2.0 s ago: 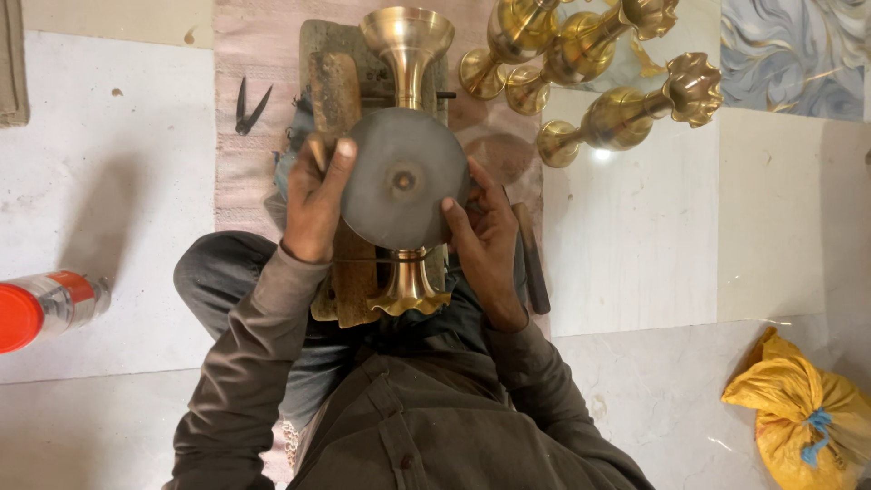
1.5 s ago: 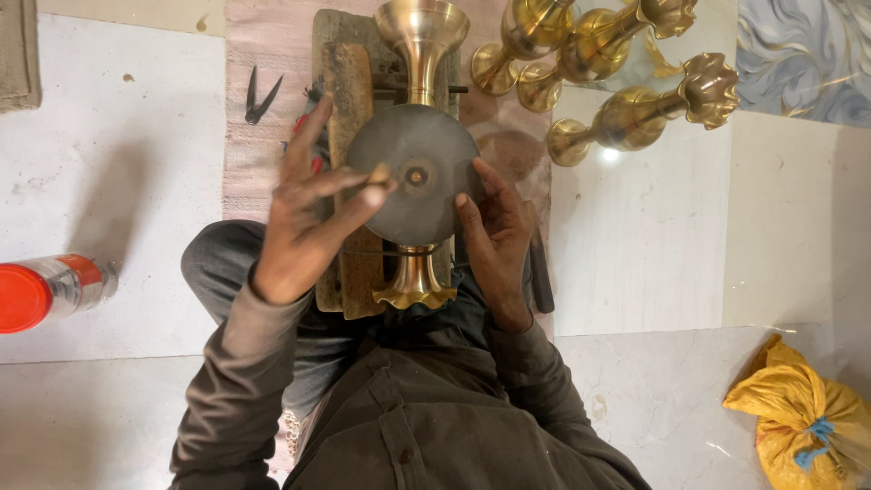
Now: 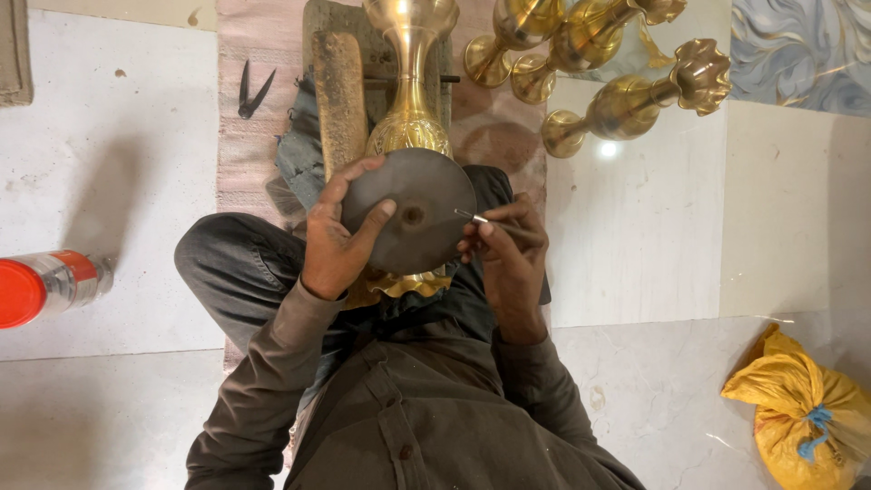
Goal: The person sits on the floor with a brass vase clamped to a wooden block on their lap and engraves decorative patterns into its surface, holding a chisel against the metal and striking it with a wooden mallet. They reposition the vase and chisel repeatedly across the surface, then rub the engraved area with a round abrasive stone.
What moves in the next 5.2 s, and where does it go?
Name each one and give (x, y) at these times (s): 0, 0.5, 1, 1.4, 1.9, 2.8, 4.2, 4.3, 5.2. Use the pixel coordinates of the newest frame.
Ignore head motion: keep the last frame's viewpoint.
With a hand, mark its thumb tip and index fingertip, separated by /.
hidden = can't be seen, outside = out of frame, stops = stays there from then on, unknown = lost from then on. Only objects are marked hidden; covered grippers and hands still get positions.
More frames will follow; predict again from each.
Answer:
small metal chisel: (498, 226) (467, 222) (459, 222) (457, 226) (465, 239) (448, 205) (465, 244) (448, 205) (468, 246)
left hand: (389, 207)/(378, 162) (405, 209)/(379, 158) (408, 213)/(385, 155) (418, 213)/(392, 157) stops
right hand: (489, 224)/(490, 215) (455, 225)/(459, 194) (449, 220)/(453, 204) (446, 217)/(448, 201) (446, 221)/(444, 204) (436, 218)/(433, 193) (448, 230)/(440, 208) (433, 219)/(431, 197) (452, 232)/(444, 212)

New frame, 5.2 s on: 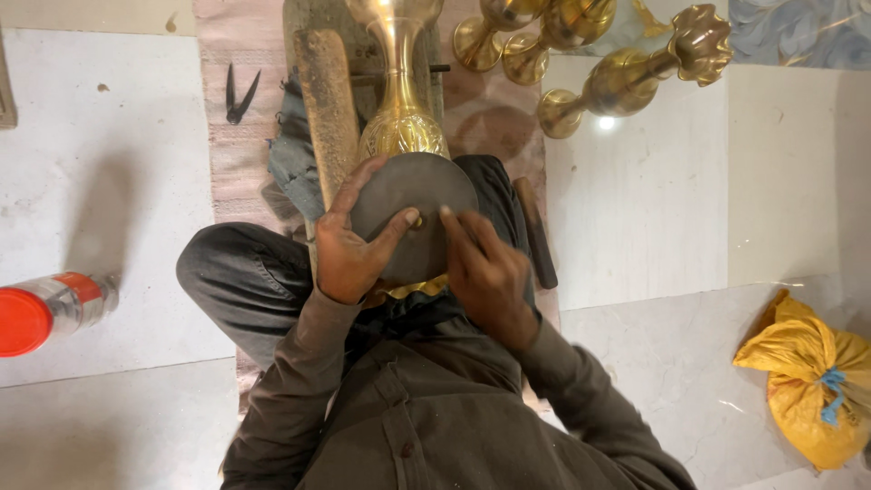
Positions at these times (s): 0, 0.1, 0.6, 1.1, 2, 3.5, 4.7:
small metal chisel: (470, 237) (472, 249) (454, 206) (464, 228) (471, 246) (470, 242) (456, 216)

